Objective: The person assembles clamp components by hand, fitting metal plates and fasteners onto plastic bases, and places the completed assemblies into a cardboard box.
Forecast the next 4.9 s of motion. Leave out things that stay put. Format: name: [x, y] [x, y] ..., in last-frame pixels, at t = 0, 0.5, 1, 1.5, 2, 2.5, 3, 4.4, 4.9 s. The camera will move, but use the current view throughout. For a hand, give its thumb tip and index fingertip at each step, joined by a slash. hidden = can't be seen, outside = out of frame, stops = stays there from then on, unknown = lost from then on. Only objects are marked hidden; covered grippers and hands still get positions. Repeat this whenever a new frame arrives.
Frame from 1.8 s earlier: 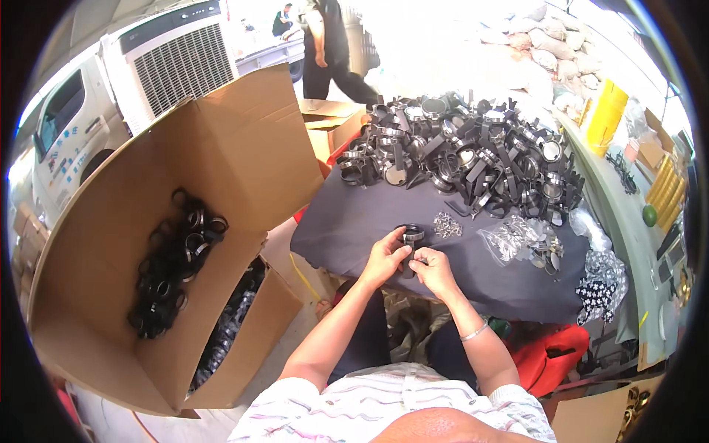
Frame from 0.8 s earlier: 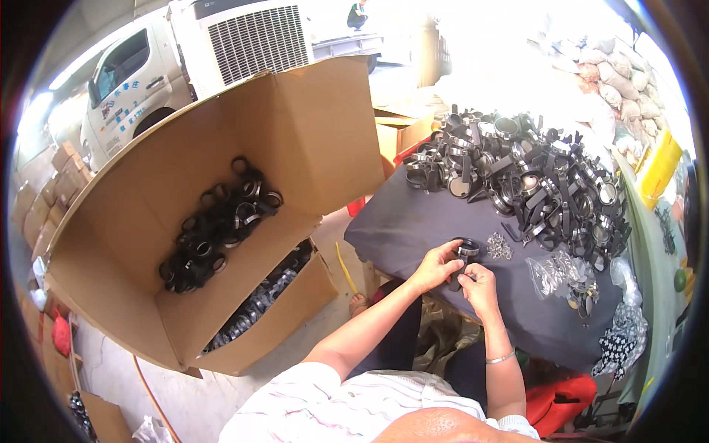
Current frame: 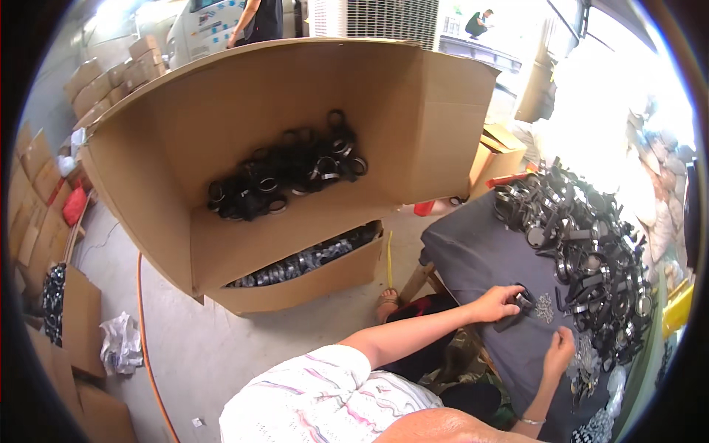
left hand: [515, 309]/[524, 288] [509, 301]/[516, 287] [509, 306]/[516, 286] [509, 303]/[516, 285] [505, 298]/[513, 282] [503, 293]/[511, 277] [498, 292]/[506, 276] [510, 308]/[517, 287] [514, 311]/[523, 291]
right hand: [556, 334]/[560, 329] [552, 325]/[553, 323] [571, 349]/[572, 347] [557, 358]/[558, 355] [581, 383]/[581, 388] [579, 389]/[580, 390] [583, 398]/[584, 398] [557, 391]/[560, 395] [561, 394]/[564, 394]

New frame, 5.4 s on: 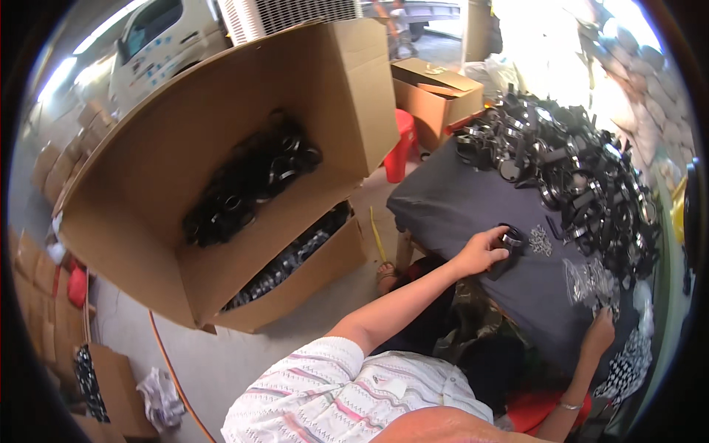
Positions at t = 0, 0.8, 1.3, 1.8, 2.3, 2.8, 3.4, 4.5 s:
left hand: [506, 254]/[508, 228] [506, 255]/[502, 221] [503, 256]/[503, 225] [505, 256]/[505, 229] [505, 258]/[509, 240] [501, 241]/[505, 238] stops
right hand: [600, 313]/[601, 315] [519, 239]/[523, 240] [517, 246]/[517, 243] [514, 248]/[515, 246] [514, 251]/[515, 249] [533, 244]/[534, 240] [534, 222]/[534, 222] [543, 221]/[541, 220]

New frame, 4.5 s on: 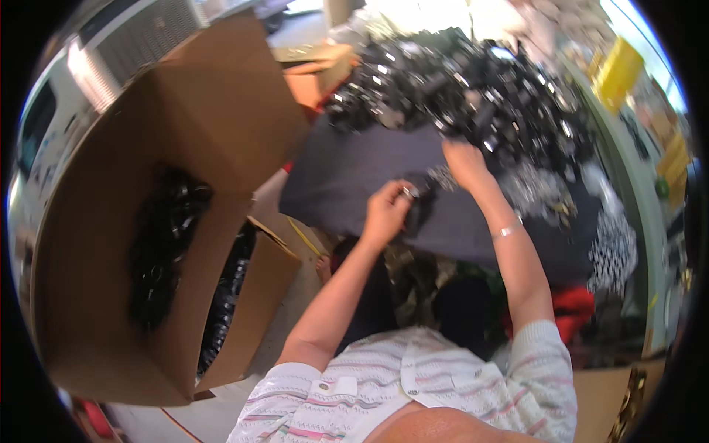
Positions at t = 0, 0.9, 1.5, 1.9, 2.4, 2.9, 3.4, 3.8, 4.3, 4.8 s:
small silver fastener: hidden [436, 148] [435, 175] [435, 180] [434, 186] [433, 193] [414, 189] [406, 190] [411, 185] hidden
right hand: [451, 152]/[449, 151] [436, 153]/[437, 145] [443, 179]/[441, 174] [440, 192]/[438, 190] [445, 207]/[446, 208] [440, 190]/[441, 192] [420, 192]/[425, 191] [414, 192]/[418, 192] [510, 206]/[511, 206] [518, 222]/[519, 221]

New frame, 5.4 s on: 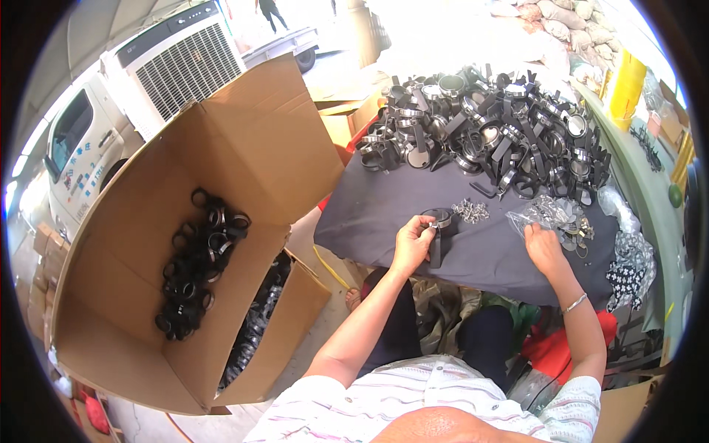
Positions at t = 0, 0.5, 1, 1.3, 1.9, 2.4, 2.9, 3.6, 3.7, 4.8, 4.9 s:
thin metal tab: hidden hidden hidden hidden hidden hidden [470, 220] [441, 224] [441, 224] [435, 216] [436, 214]
right hand: [531, 236]/[533, 236] [529, 240]/[530, 238] [524, 231]/[526, 232] [536, 232]/[535, 230] [535, 233]/[534, 227] [532, 237]/[533, 231] [477, 227]/[476, 221] [448, 225]/[446, 224] [447, 225]/[446, 224] [435, 221]/[440, 212] [437, 220]/[444, 211]

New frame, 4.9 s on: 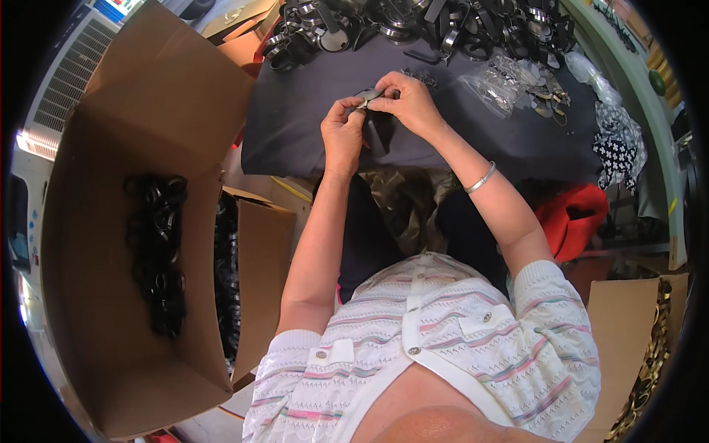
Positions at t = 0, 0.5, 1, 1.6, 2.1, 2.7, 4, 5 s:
black ring clamp with metal band: [372, 113] [371, 112] [365, 107] [371, 114] [359, 111] [356, 129] [361, 115] [364, 108]
thin metal tab: [369, 96] [371, 101] [350, 108] [359, 112] [360, 107] hidden hidden [361, 109]
small black lever piece: hidden hidden hidden hidden [374, 110] [361, 119] hidden [385, 101]
left hand: [360, 110]/[363, 102] [361, 114]/[359, 107] [354, 107]/[352, 112] [354, 113]/[349, 117] [354, 109]/[352, 113] [364, 128]/[356, 120] [358, 119]/[349, 114] [353, 113]/[353, 114]
right hand: [372, 102]/[378, 91] [372, 112]/[390, 83] [365, 114]/[391, 92] [414, 103]/[410, 98] [377, 114]/[375, 106] [368, 117]/[365, 108] [366, 111]/[362, 103] [381, 109]/[379, 105]

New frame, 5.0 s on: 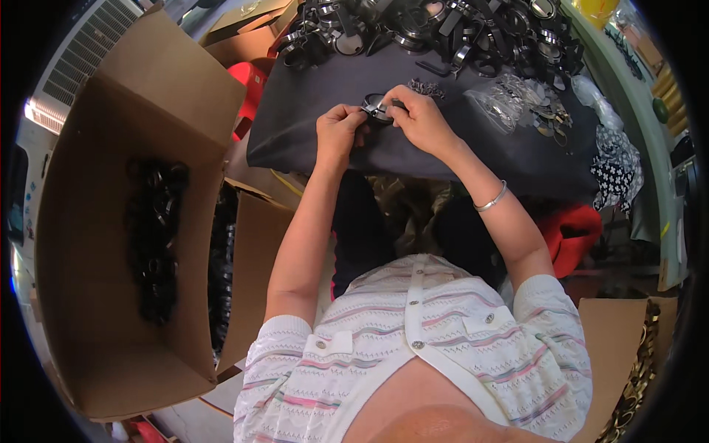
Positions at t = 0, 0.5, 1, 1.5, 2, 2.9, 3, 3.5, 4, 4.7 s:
black ring clamp with metal band: [374, 110] [370, 111] [373, 109] [369, 112] [368, 112] [365, 120] [365, 120] [363, 116] [383, 56] hidden
small black lever piece: [395, 105] [394, 102] [393, 98] [381, 112] [377, 112] [371, 112] [370, 112] [414, 118] [454, 127] [468, 126]
left hand: [363, 113]/[363, 114] [367, 110]/[364, 113] [367, 112]/[363, 114] [368, 113]/[364, 115] [369, 112]/[365, 118] [375, 124]/[366, 119] [373, 120]/[364, 115] [369, 117]/[357, 111] [367, 56]/[369, 63] [363, 79]/[348, 59]
right hand: [391, 112]/[389, 108] [384, 110]/[374, 106] [390, 105]/[382, 95] [383, 115]/[380, 106] [381, 119]/[381, 108] [381, 117]/[377, 105] [378, 113]/[374, 103] [372, 111]/[374, 101] [450, 128]/[457, 126] [468, 126]/[468, 121]

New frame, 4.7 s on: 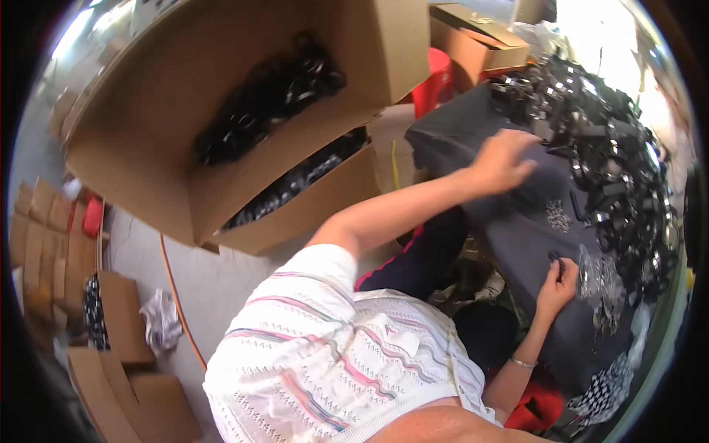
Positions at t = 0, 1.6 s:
left hand: [531, 165]/[534, 142] [238, 144]/[239, 149]

